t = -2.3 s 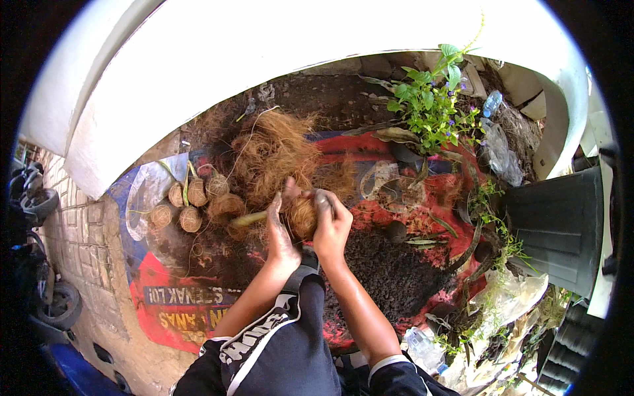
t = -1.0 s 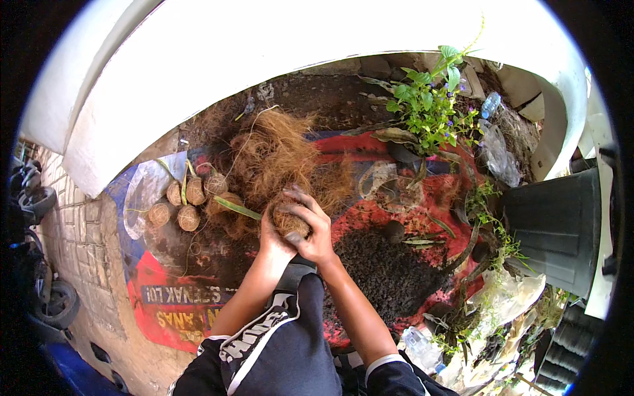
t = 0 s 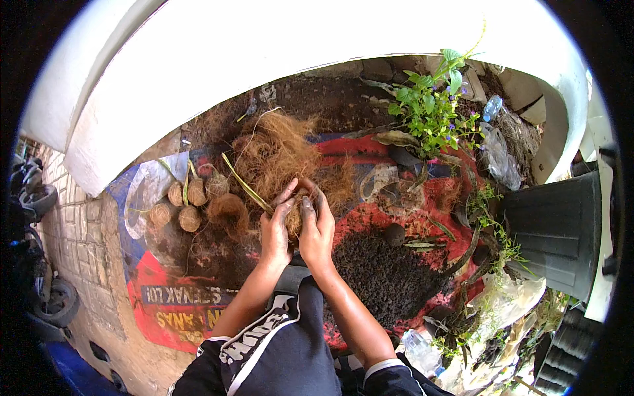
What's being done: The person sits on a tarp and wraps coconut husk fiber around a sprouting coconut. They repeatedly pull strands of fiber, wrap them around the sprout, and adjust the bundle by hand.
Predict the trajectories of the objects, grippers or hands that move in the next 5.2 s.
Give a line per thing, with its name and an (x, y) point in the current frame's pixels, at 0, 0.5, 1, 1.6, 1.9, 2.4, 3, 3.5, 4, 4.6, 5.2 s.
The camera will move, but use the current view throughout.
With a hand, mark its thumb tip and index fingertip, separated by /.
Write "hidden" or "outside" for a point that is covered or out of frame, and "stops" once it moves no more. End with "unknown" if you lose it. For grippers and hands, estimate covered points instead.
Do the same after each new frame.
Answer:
fiber-wrapped ball with green sprout: (294, 216) (304, 223) (297, 228) (301, 218) (300, 226) (289, 222) (292, 225) (285, 221) (298, 227) (297, 224) (304, 220)
left hand: (288, 201)/(292, 181) (305, 203)/(317, 191) (282, 204)/(302, 193) (271, 193)/(289, 178) (280, 200)/(295, 203) (267, 208)/(292, 196) (275, 210)/(296, 195) (271, 203)/(290, 192) (287, 199)/(316, 195) (280, 203)/(297, 197) (288, 206)/(305, 197)
right hand: (311, 201)/(304, 188) (318, 207)/(311, 198) (284, 240)/(290, 214) (323, 200)/(313, 201) (319, 203)/(312, 186) (278, 253)/(279, 213) (282, 232)/(284, 206) (285, 236)/(289, 191) (287, 232)/(292, 217) (337, 225)/(322, 192) (317, 206)/(315, 192)

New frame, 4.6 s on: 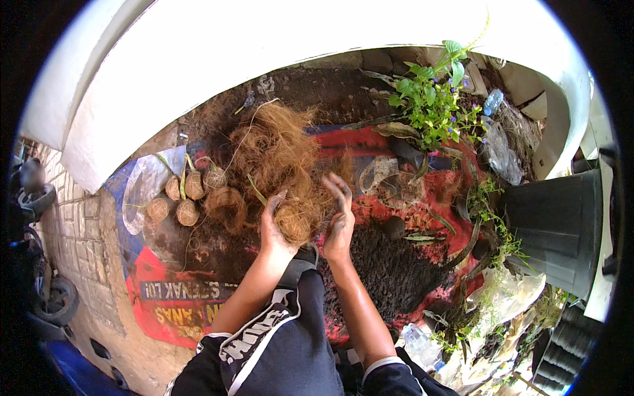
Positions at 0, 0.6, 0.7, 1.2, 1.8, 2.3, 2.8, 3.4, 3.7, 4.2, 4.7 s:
left hand: (278, 196)/(296, 189) (287, 199)/(303, 189) (285, 202)/(307, 192) (290, 194)/(309, 190) (274, 189)/(290, 179) (274, 195)/(289, 193) (281, 193)/(300, 188) (286, 197)/(304, 187) (290, 196)/(308, 188) (288, 196)/(307, 192) (282, 206)/(301, 186)
right hand: (337, 218)/(321, 184) (316, 199)/(314, 184) (303, 207)/(306, 186) (323, 197)/(314, 190) (306, 195)/(302, 187) (284, 216)/(286, 203) (297, 214)/(302, 201) (291, 226)/(297, 205) (293, 217)/(303, 209) (296, 224)/(298, 212) (281, 243)/(285, 210)

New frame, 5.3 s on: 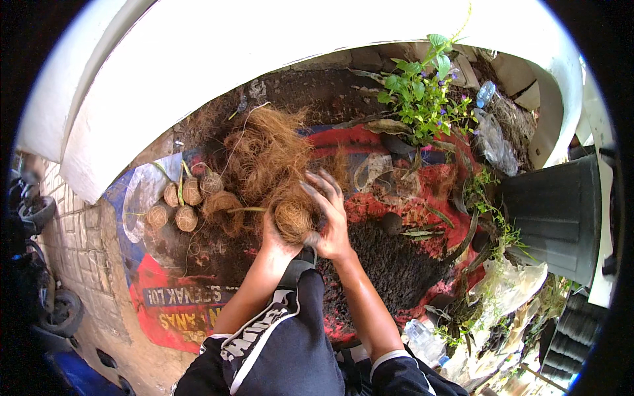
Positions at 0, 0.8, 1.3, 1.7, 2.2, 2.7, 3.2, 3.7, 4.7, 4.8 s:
right hand: (298, 238)/(301, 182) (307, 197)/(298, 178) (311, 196)/(314, 177) (286, 229)/(289, 208) (278, 235)/(280, 199) (314, 195)/(300, 190) (312, 206)/(301, 202) (290, 233)/(293, 199) (298, 209)/(295, 187) (292, 220)/(288, 197)

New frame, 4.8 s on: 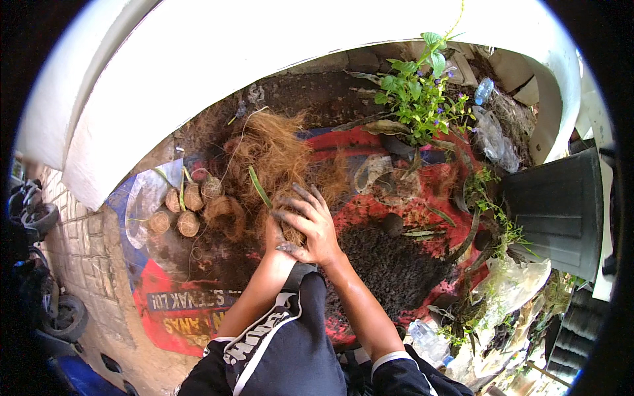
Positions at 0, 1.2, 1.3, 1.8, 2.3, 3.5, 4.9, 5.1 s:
fiber-wrapped ball with green sprout: (290, 224) (303, 218) (300, 216) (303, 211) (295, 213) (275, 206) (291, 211) (302, 180)
left hand: (279, 206)/(296, 196) (287, 197)/(299, 193) (283, 197)/(299, 191) (284, 185)/(301, 187) (243, 187)/(281, 172) (253, 206)/(270, 177) (272, 178)/(292, 168) (276, 136)/(303, 137)
right hand: (292, 223)/(288, 200) (330, 193)/(319, 176) (311, 212)/(306, 186) (327, 186)/(311, 176) (285, 237)/(321, 176) (316, 197)/(309, 176) (314, 215)/(308, 196) (306, 219)/(336, 139)

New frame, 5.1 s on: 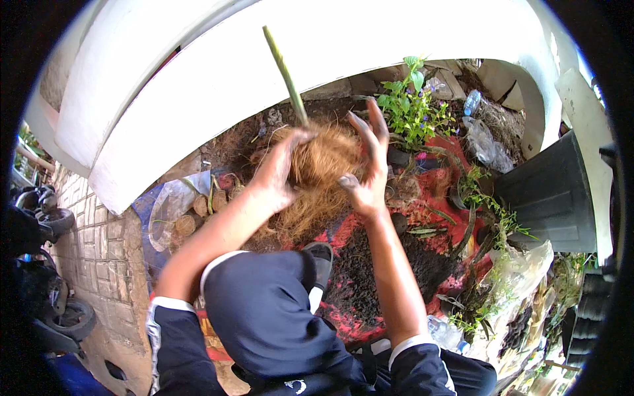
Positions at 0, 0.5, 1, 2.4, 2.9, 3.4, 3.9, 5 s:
fiber-wrapped ball with green sprout: (323, 158) (332, 149) (312, 145) (324, 128) (334, 154) (339, 151) (355, 155) (340, 160)
left hand: (305, 131)/(322, 134) (335, 125)/(327, 107) (296, 117)/(301, 113) (295, 92)/(326, 96) (309, 127)/(335, 125) (309, 114)/(350, 122) (332, 127)/(352, 125) (324, 133)/(333, 131)
right hand: (328, 175)/(344, 129) (356, 135)/(353, 122) (304, 162)/(326, 130) (371, 143)/(375, 101) (337, 171)/(348, 132) (346, 176)/(349, 145) (397, 146)/(381, 121) (359, 146)/(352, 129)

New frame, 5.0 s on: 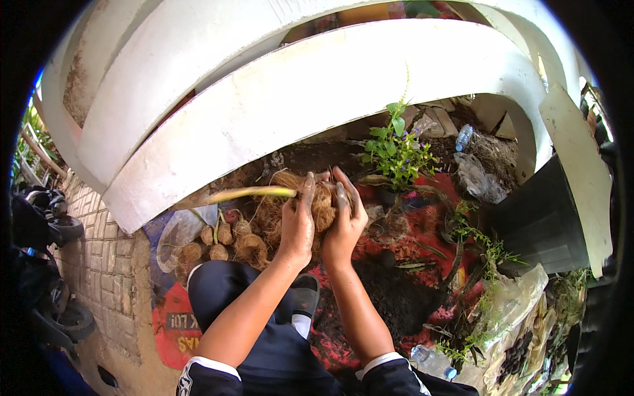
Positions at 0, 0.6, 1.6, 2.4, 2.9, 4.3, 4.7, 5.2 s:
fiber-wrapped ball with green sprout: (320, 203) (314, 202) (317, 213) (328, 216) (332, 223) (331, 214) (321, 217) (319, 218)
left hand: (307, 181)/(317, 178) (297, 174)/(319, 170) (304, 191)/(318, 183) (306, 189)/(332, 191) (324, 194)/(333, 184) (311, 193)/(325, 187) (307, 195)/(325, 193) (301, 192)/(324, 190)
right hand: (333, 192)/(329, 178) (332, 190)/(322, 181) (327, 200)/(318, 190) (348, 197)/(343, 183) (345, 213)/(338, 204) (336, 208)/(336, 193) (329, 230)/(331, 196) (333, 232)/(339, 207)

